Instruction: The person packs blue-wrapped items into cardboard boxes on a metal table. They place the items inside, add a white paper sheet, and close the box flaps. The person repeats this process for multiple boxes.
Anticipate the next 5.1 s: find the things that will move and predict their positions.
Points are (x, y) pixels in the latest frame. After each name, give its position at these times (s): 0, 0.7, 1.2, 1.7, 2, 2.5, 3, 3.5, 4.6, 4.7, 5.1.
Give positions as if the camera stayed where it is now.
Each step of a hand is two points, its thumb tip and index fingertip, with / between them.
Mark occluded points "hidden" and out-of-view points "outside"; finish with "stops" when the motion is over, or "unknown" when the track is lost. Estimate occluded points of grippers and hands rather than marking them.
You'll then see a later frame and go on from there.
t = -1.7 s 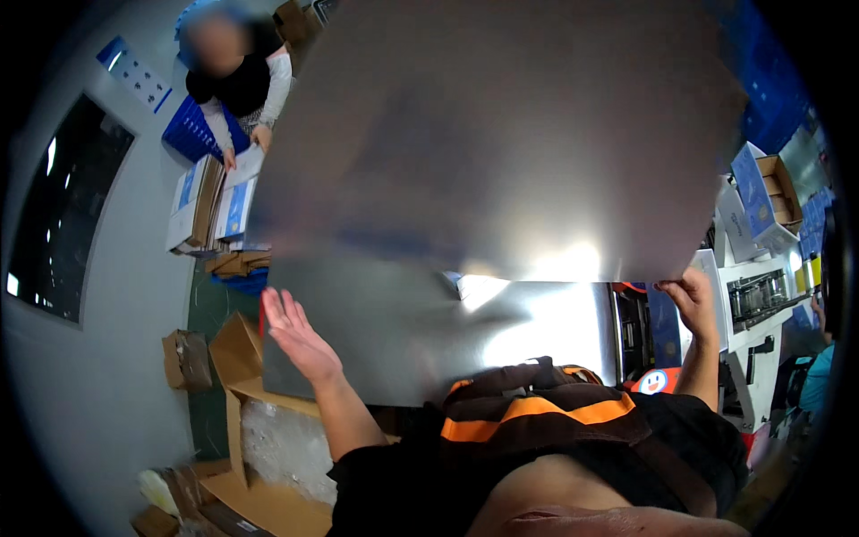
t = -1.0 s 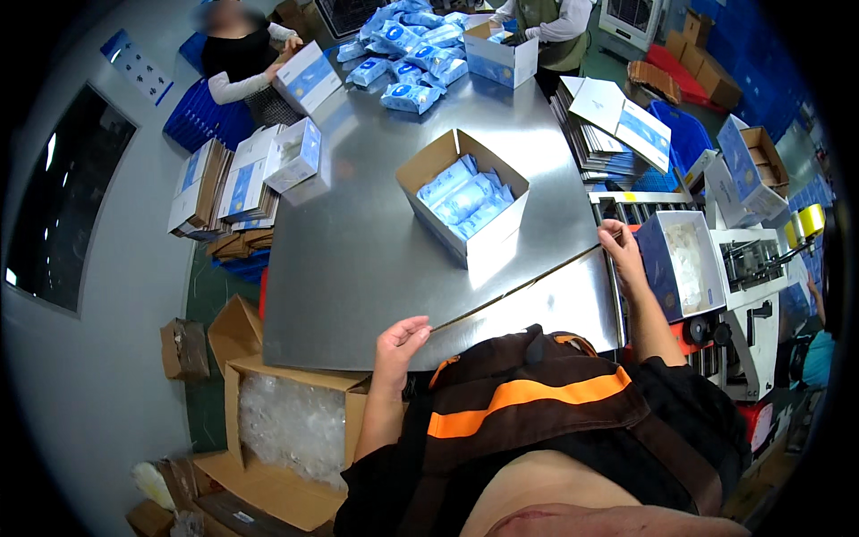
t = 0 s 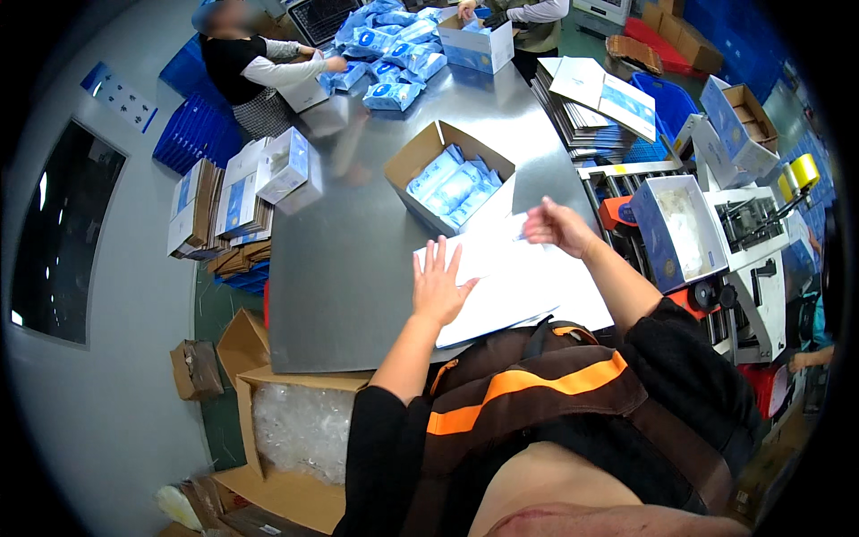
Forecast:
white and blue cardboard box: (490, 282) (361, 274) (387, 270) (467, 283) (463, 272) (459, 268) (464, 277) (496, 265) stops
white and blue cardboard box: (451, 180) (451, 180) (450, 179) (494, 162) (507, 160) stops
blue wet wipes pack: hidden hidden hidden (384, 204) (384, 204) (362, 190) (462, 262) (447, 302) (450, 281) stops
blue wet wipes pack: hidden hidden (332, 248) (332, 248) (332, 248) (332, 248) (332, 248) (337, 244) (460, 237) (466, 245) (490, 250)
blue wet wipes pack: hidden hidden (299, 292) (299, 292) (299, 292) (299, 292) (299, 292) (299, 292) (319, 295) (325, 290) (352, 266)
left hand: (476, 277)/(460, 245) (323, 344)/(336, 329) (337, 291)/(335, 281) (412, 256)/(414, 244) (358, 202)/(338, 206) (348, 193)/(367, 192) (399, 233)/(395, 223) (368, 231)/(370, 237) (321, 293)/(318, 299) (331, 294)/(317, 291) (330, 286)/(353, 269)
right hand: (543, 213)/(536, 223) (380, 322)/(374, 305) (443, 237)/(442, 210) (514, 190)/(511, 174) (446, 229)/(438, 210) (448, 225)/(439, 201) (475, 271)/(444, 225) (433, 293)/(455, 270) (473, 252)/(475, 204) (474, 259)/(477, 212) (492, 238)/(494, 234)

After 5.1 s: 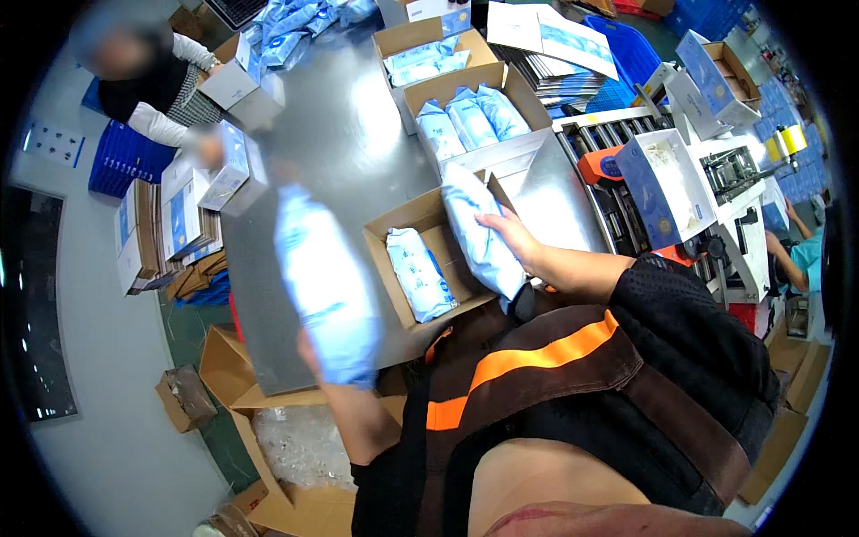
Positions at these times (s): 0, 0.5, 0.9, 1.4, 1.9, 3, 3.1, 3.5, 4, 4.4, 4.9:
blue wet wipes pack: (481, 235) (504, 222) (525, 224) (555, 219) stops
blue wet wipes pack: (326, 285) (450, 226) (472, 236) stops
left hand: (307, 312)/(328, 285) (464, 234)/(428, 205) (494, 296)/(475, 238) (514, 281)/(513, 221) (514, 291)/(506, 239) (520, 278)/(504, 229) (519, 278)/(502, 229) (518, 277)/(503, 227) (550, 183)/(544, 174) (506, 243)/(503, 242) (509, 242)/(501, 234)
right hand: (477, 218)/(475, 210) (507, 222)/(513, 200) (505, 279)/(500, 250) (517, 284)/(509, 266) (698, 43)/(693, 37) (713, 96)/(718, 95) (712, 93)/(716, 92) (736, 68)/(739, 71) (606, 125)/(597, 120) (525, 238)/(526, 231) (661, 170)/(662, 163)

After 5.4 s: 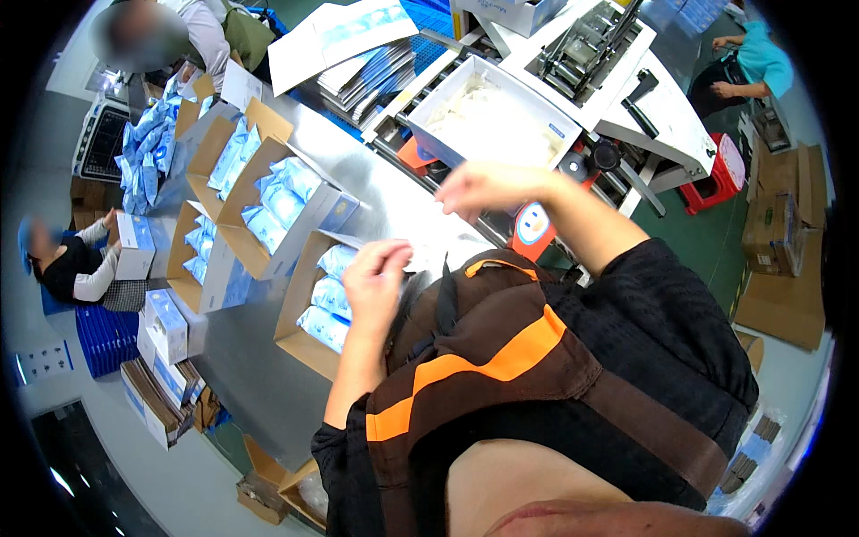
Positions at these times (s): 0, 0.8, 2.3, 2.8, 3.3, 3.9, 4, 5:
white and blue cardboard box: (336, 302) (336, 302) (363, 327) (395, 307) (457, 218) hidden hidden hidden
small clear plastic piece: hidden hidden hidden hidden hidden (501, 166) (471, 190) hidden
left hand: (403, 254)/(398, 240) (331, 325)/(319, 312) (363, 321)/(318, 325) (400, 328)/(379, 320) (451, 245)/(424, 233) (447, 239)/(442, 221) (448, 226)/(443, 208) (386, 277)/(372, 257)
right hand: (459, 206)/(450, 198) (416, 201)/(411, 196) (324, 323)/(300, 304) (407, 320)/(389, 293) (449, 232)/(439, 219) (499, 141)/(502, 141) (487, 154)/(487, 153) (541, 121)/(538, 112)

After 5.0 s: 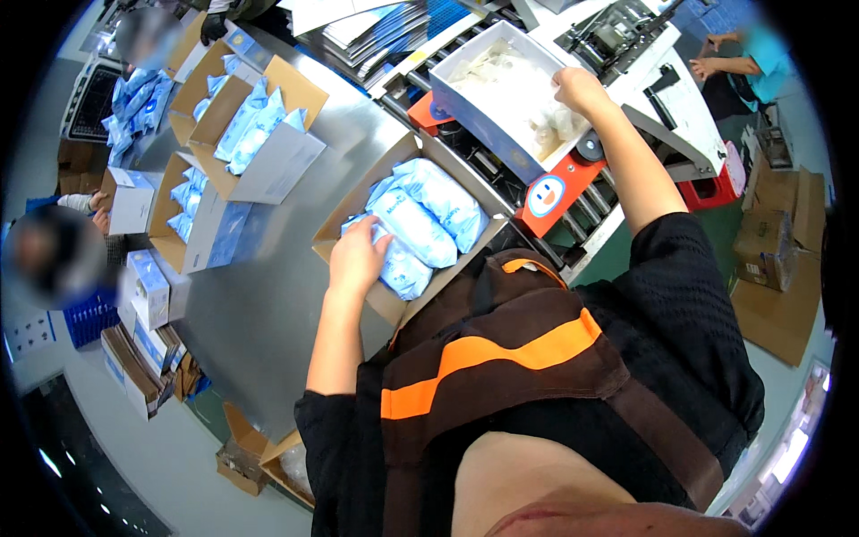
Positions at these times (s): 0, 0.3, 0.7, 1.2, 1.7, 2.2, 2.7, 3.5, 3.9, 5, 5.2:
white and blue cardboard box: (409, 226) (409, 226) (409, 226) (408, 217) (401, 218) (400, 230) (446, 185) hidden hidden hidden hidden
white and blue cardboard box: (259, 132) (259, 132) (259, 132) (259, 132) (259, 132) (259, 132) (259, 132) (348, 203) (357, 234) (339, 226) (338, 244)
small clear plastic piece: hidden hidden hidden hidden hidden hidden hidden (542, 132) (399, 195) hidden hidden
left hand: (388, 240)/(373, 219) (452, 243)/(425, 202) (455, 245)/(424, 210) (434, 258)/(416, 234) (459, 271)/(413, 229) (422, 250)/(413, 230) (479, 241)/(437, 185) (340, 267)/(342, 266) (390, 244)/(393, 218) (390, 279)/(357, 257) (348, 264)/(319, 279)
right hand: (559, 95)/(557, 85) (551, 76)/(548, 72) (383, 207)/(380, 202) (461, 174)/(452, 145) (438, 218)/(425, 210) (392, 207)/(377, 191) (463, 188)/(447, 172) (535, 109)/(539, 107) (413, 182)/(415, 182) (386, 215)/(388, 208) (284, 212)/(292, 194)

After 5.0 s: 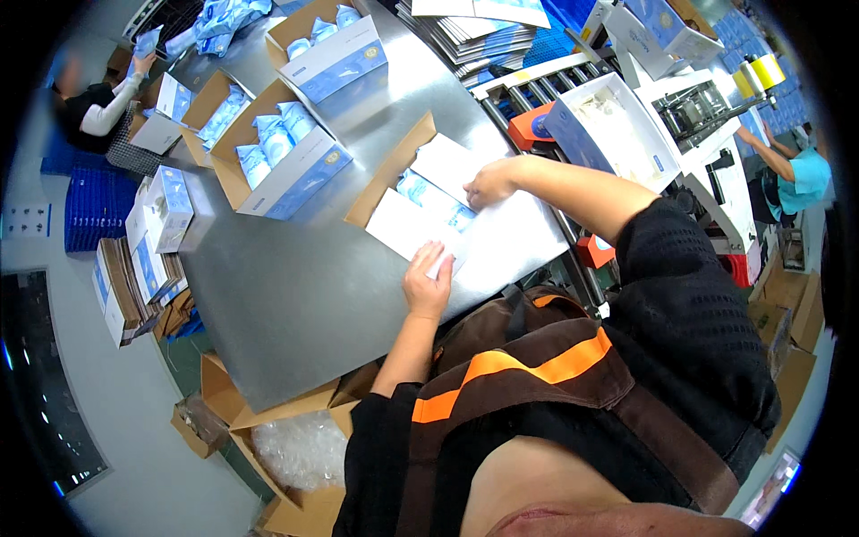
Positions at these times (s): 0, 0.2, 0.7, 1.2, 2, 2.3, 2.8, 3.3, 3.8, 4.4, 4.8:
white and blue cardboard box: (423, 201) (416, 218) (445, 213) (551, 187) hidden hidden hidden hidden hidden hidden hidden
white and blue cardboard box: (326, 51) (326, 51) (326, 51) (326, 51) (326, 51) (326, 51) (326, 51) (326, 51) (475, 212) stops
small clear plastic piece: hidden hidden hidden hidden (635, 171) (598, 187) (462, 236) hidden hidden hidden hidden
small clear plastic piece: hidden hidden hidden hidden hidden hidden hidden (537, 161) (467, 198) hidden hidden
left hand: (453, 269)/(428, 237) (411, 243)/(373, 251) (427, 246)/(418, 240) (477, 189)/(463, 162) (534, 193)/(502, 174) (591, 176)/(586, 158) (463, 226)/(461, 223) (464, 238)/(463, 219) (456, 265)/(399, 233) (460, 269)/(409, 234) (461, 271)/(408, 236)
right hand: (473, 205)/(471, 200) (380, 165)/(387, 154) (446, 236)/(433, 204) (554, 197)/(549, 184) (634, 147)/(635, 154) (601, 176)/(593, 182) (626, 125)/(625, 125) (554, 157)/(551, 149) (470, 203)/(469, 199) (472, 218)/(466, 214) (537, 159)/(535, 150)

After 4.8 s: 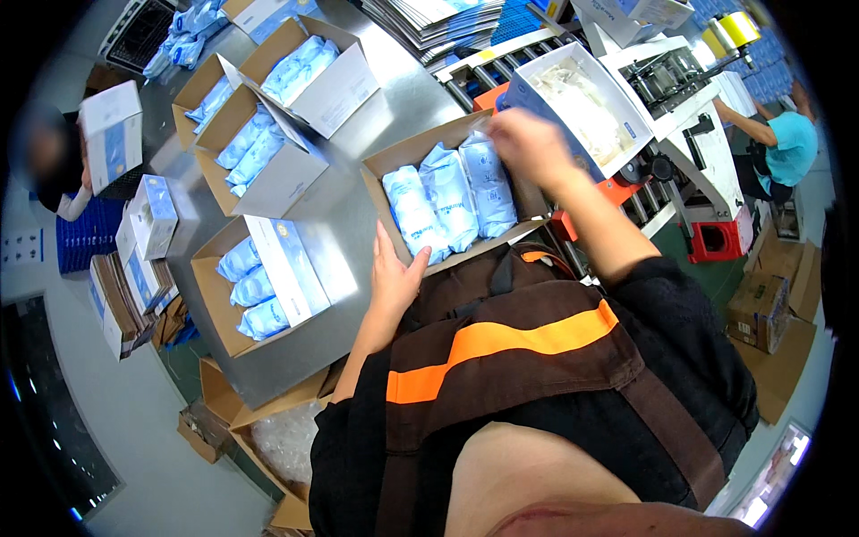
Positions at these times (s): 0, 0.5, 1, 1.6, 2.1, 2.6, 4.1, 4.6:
white and blue cardboard box: (451, 192) (445, 190) (446, 205) (506, 182) (533, 159) hidden hidden hidden
white and blue cardboard box: (259, 282) (259, 282) (259, 282) (259, 282) (295, 273) (429, 199) (416, 193) (409, 201)
left hand: (429, 251)/(376, 221) (480, 258)/(440, 216) (432, 198)/(384, 183) (495, 218)/(460, 186) (320, 270)/(314, 271) (494, 193)/(482, 176) (454, 263)/(408, 214) (412, 209)/(367, 196)
right hand: (497, 134)/(494, 126) (491, 193)/(487, 183) (434, 167)/(433, 141) (518, 182)/(507, 159) (593, 138)/(596, 132) (602, 102)/(597, 100) (451, 213)/(449, 190) (376, 157)/(385, 143)

